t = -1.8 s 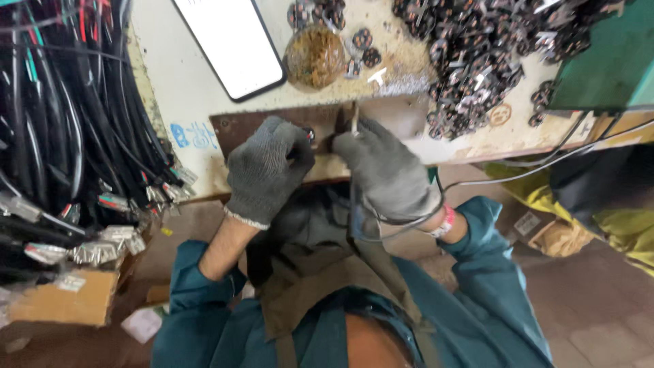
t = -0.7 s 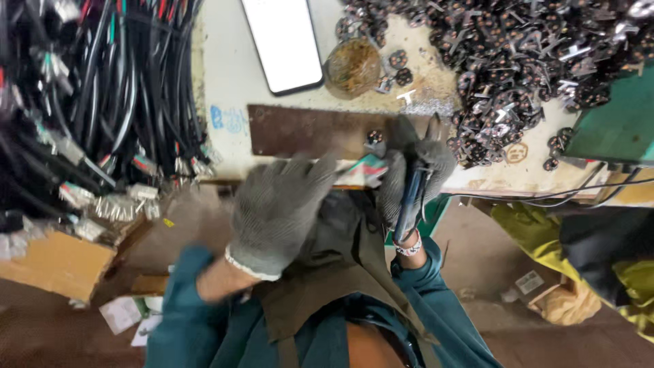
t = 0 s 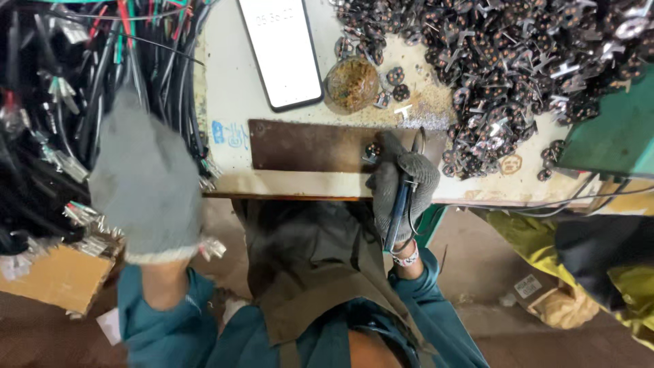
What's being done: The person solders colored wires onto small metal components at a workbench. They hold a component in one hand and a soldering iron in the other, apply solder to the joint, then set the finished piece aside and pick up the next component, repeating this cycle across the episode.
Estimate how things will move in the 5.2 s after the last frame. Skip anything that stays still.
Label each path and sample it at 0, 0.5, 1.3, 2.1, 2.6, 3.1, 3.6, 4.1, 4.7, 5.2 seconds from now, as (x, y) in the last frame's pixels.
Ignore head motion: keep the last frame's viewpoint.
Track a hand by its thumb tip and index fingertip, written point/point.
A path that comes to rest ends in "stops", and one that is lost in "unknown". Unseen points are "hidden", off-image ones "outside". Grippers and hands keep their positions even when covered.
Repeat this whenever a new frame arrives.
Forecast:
blue-handled soldering iron: (405, 189) (438, 194) (394, 207) (383, 220) (400, 209) (391, 195) (382, 195) (387, 218) stops
black cable with colored wires: (153, 143) (341, 218) (294, 206) (289, 206) (300, 208) (286, 149) (294, 185) stops
small round black component: (372, 151) (372, 151) (372, 151) (372, 151) (372, 151) (373, 153) (355, 155) stops
left hand: (170, 135)/(160, 126) (339, 216)/(342, 223) (329, 193)/(331, 186) (328, 199)/(332, 201) (344, 201)/(344, 194) (347, 117)/(335, 123) (336, 169)/(332, 164) (344, 175)/(337, 166) (350, 177)/(349, 159) (351, 173)/(350, 156)
right hand: (383, 168)/(400, 160) (381, 185)/(392, 167) (352, 193)/(366, 183) (342, 208)/(359, 187) (353, 199)/(359, 198) (357, 167)/(390, 167) (353, 176)/(375, 171) (368, 205)/(373, 196) stops

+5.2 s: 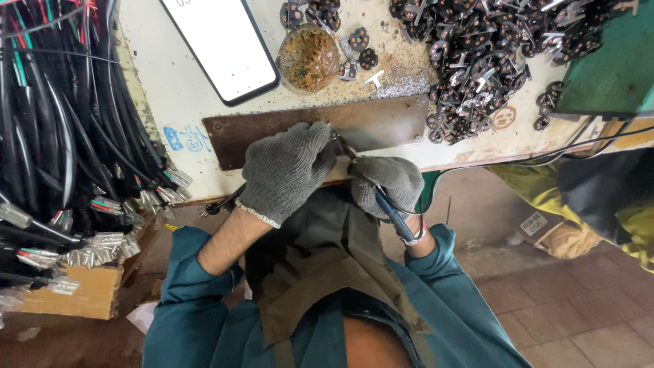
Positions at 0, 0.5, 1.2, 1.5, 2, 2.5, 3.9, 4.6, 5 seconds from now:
blue-handled soldering iron: (376, 190) (367, 193) (433, 170) (396, 172) (386, 165) (356, 201) (384, 175) (391, 179) (396, 172)
black cable with colored wires: (266, 174) (266, 173) (266, 174) (258, 175) (259, 175) (259, 174) (272, 190) (280, 183) (246, 117)
small round black component: (334, 135) (334, 135) (333, 136) (318, 137) (321, 136) (320, 135) (317, 138) (319, 128) (260, 26)
left hand: (330, 150)/(326, 132) (330, 151)/(327, 133) (331, 152)/(325, 137) (316, 148)/(310, 143) (322, 154)/(313, 141) (317, 143)/(308, 142) (317, 173)/(315, 160) (324, 157)/(316, 153) (301, 59)/(287, 58)
right hand: (355, 176)/(356, 168) (348, 177)/(351, 169) (411, 161)/(405, 158) (389, 165)/(395, 156) (360, 138)/(362, 127) (332, 170)/(335, 169) (337, 174)/(365, 150) (349, 160)/(351, 156) (356, 149)/(388, 147)

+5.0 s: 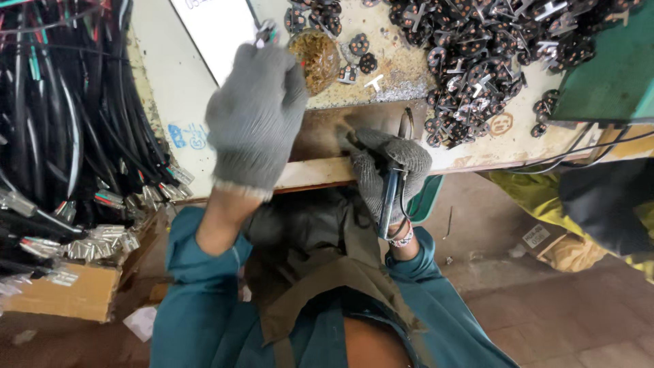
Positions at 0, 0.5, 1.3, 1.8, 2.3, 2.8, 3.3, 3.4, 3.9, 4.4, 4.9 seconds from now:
blue-handled soldering iron: (395, 176) (361, 180) (370, 175) (381, 199) (372, 200) (374, 194) (369, 197) (368, 196) (403, 174) (379, 188) (353, 183)
black cable with colored wires: (250, 118) (269, 190) (272, 178) (271, 177) (281, 181) stops
small round black component: (267, 31) (329, 149) (332, 144) stops
small round black component: (367, 63) (367, 63) (367, 63) (367, 63) (367, 63) (367, 63) (367, 63) (367, 63) (367, 63) (360, 127) (354, 126)
left hand: (305, 63)/(291, 61) (318, 176)/(315, 168) (324, 154)/(319, 143) (324, 153)/(318, 141) (327, 157)/(326, 142) (326, 151)/(323, 143) (326, 161)/(325, 143) (327, 158)/(325, 143) (328, 148)/(325, 144) (331, 155)/(326, 145) (332, 163)/(327, 144)
right hand: (357, 153)/(388, 152) (332, 169)/(342, 155) (331, 165)/(355, 144) (354, 182)/(363, 166) (349, 193)/(355, 178) (357, 176)/(357, 169) (348, 177)/(350, 177) (345, 181)/(352, 174) (382, 162)/(389, 160) (373, 156)/(370, 151) (355, 168)/(353, 147)

